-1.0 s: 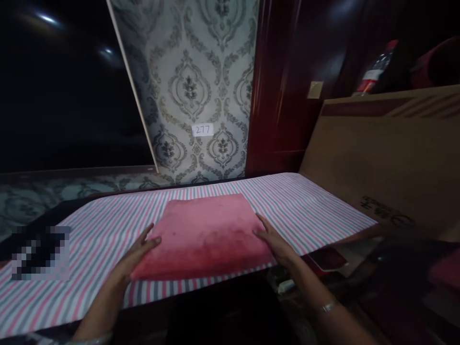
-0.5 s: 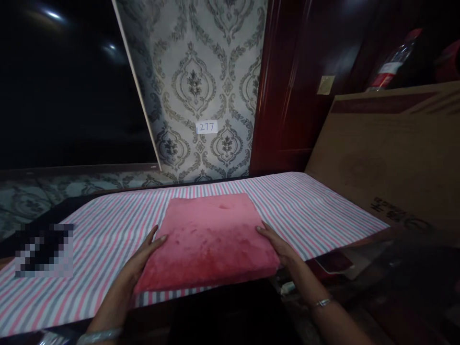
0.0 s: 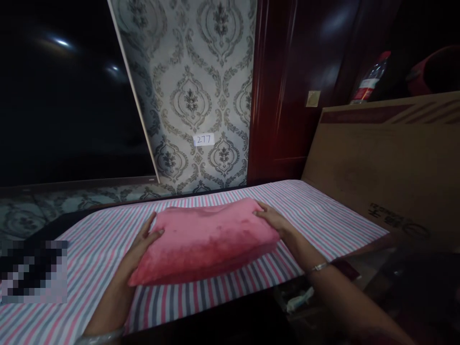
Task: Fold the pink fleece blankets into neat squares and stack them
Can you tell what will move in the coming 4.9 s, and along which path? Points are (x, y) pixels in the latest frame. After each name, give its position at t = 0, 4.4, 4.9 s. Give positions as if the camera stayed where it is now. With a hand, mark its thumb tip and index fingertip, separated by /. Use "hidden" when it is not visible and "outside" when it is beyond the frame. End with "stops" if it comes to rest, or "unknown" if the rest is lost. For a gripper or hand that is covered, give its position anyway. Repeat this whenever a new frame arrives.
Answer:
folded pink fleece blanket: (206, 239) (330, 205) hidden
right hand: (252, 214)/(247, 202) outside unknown

